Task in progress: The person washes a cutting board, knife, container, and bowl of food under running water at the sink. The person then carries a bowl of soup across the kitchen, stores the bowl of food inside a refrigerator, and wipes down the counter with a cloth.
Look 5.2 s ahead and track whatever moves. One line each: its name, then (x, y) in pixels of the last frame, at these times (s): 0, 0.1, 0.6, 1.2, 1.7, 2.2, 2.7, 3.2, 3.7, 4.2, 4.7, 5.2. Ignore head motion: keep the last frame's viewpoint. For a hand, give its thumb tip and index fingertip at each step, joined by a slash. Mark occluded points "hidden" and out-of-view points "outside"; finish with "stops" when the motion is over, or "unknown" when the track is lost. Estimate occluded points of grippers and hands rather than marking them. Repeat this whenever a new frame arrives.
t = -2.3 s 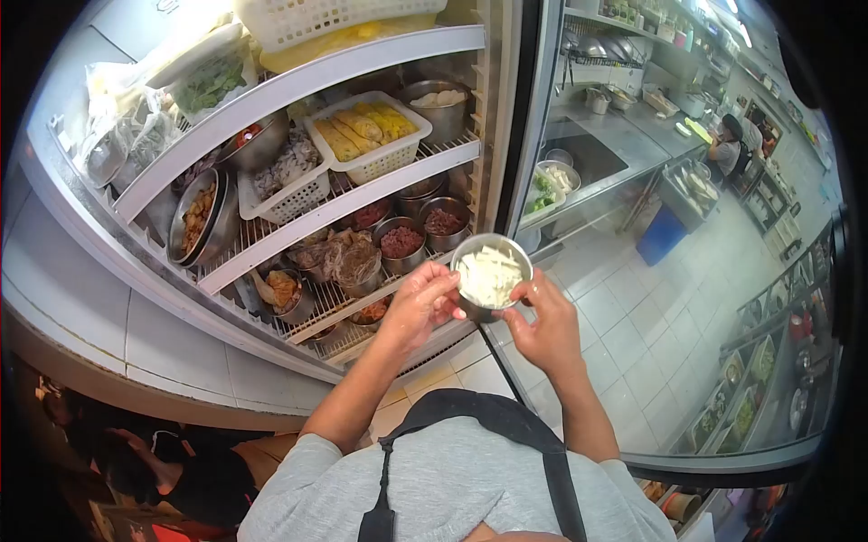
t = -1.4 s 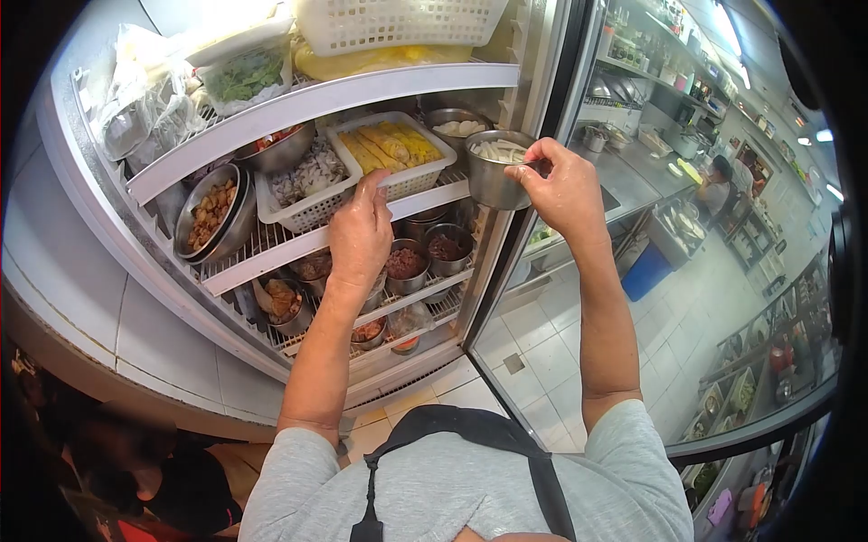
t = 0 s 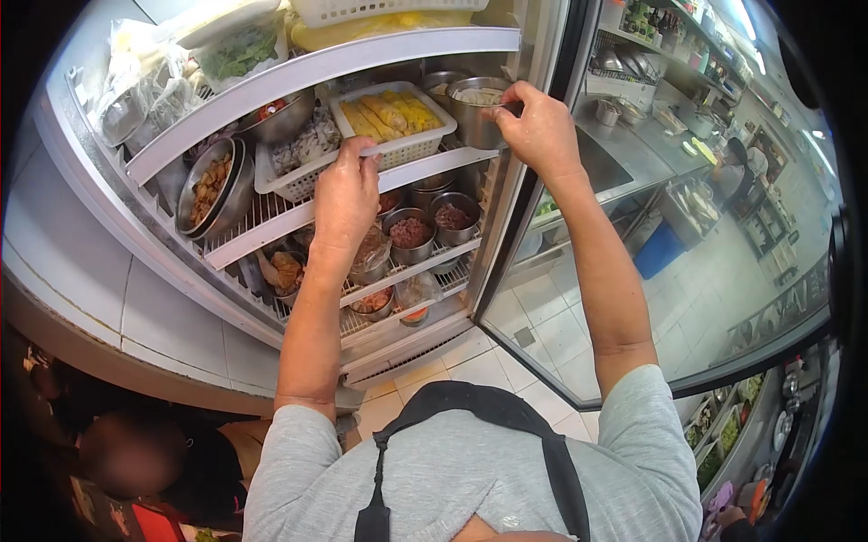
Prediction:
small steel container of pale sliced food: (479, 111) (476, 110) (458, 98) (455, 98) (467, 108) (467, 108) (467, 108) (467, 108) (467, 108) hidden hidden hidden
glass refrigerator door: (671, 224) (671, 224) (671, 224) (671, 224) (671, 224) (671, 224) (634, 205) (663, 249) (668, 327) (556, 338) (380, 280) (392, 240)
left hand: (372, 158)/(368, 147) (373, 161)/(370, 150) (382, 159)/(369, 149) (387, 159)/(369, 136) (366, 399)/(365, 401) (360, 434)/(360, 435) (378, 490)/(378, 494) (364, 466)/(366, 466) (385, 465)/(388, 462) (375, 450)/(383, 448) (300, 403)/(309, 400) (404, 327)/(364, 326)
right hand: (492, 110)/(511, 101) (488, 109)/(508, 101) (463, 97)/(483, 93) (456, 107)/(474, 98) (543, 331)/(539, 335) (746, 332)/(737, 323) (727, 313)/(721, 303) (720, 393)/(714, 381) (636, 495)/(627, 485) (474, 529)/(466, 521) (551, 475)/(553, 466) (655, 431)/(651, 428)

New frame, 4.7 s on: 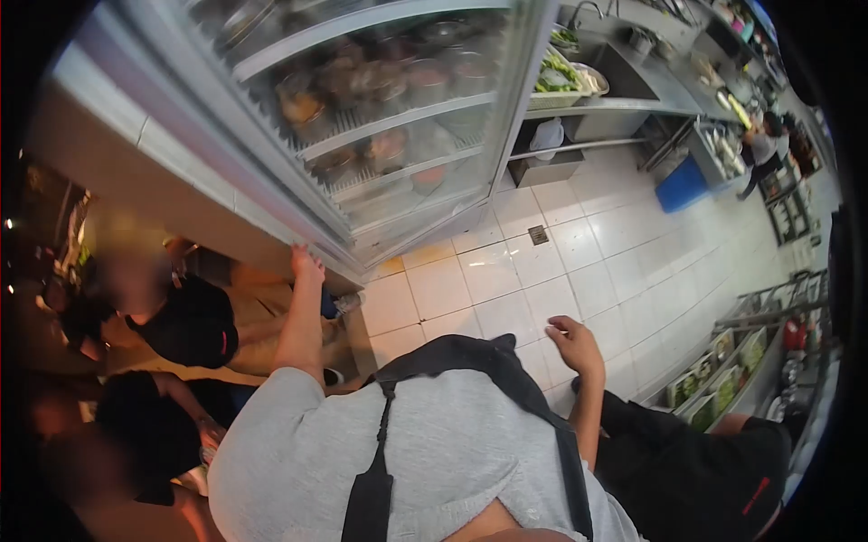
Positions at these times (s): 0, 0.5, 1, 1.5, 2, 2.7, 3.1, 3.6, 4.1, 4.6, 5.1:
glass refrigerator door: (393, 115) (399, 79) (446, 75) hidden hidden hidden hidden hidden hidden hidden hidden
left hand: (301, 241)/(312, 244) (413, 164)/(374, 165) (524, 221)/(521, 218) (708, 204)/(705, 205) (695, 210)/(693, 206) (756, 208)/(753, 209) (762, 212)/(760, 213) (763, 214)/(760, 214) (788, 218)/(785, 219) (788, 236)/(786, 235) (797, 253)/(794, 253)
right hand: (551, 329)/(554, 323) (664, 320)/(660, 320) (690, 299)/(685, 303) (668, 345)/(666, 346) (739, 307)/(735, 310) (758, 292)/(754, 296) (768, 284)/(766, 285) (782, 267)/(780, 269) (789, 276)/(787, 277) (793, 296)/(791, 298) (815, 320)/(814, 324)

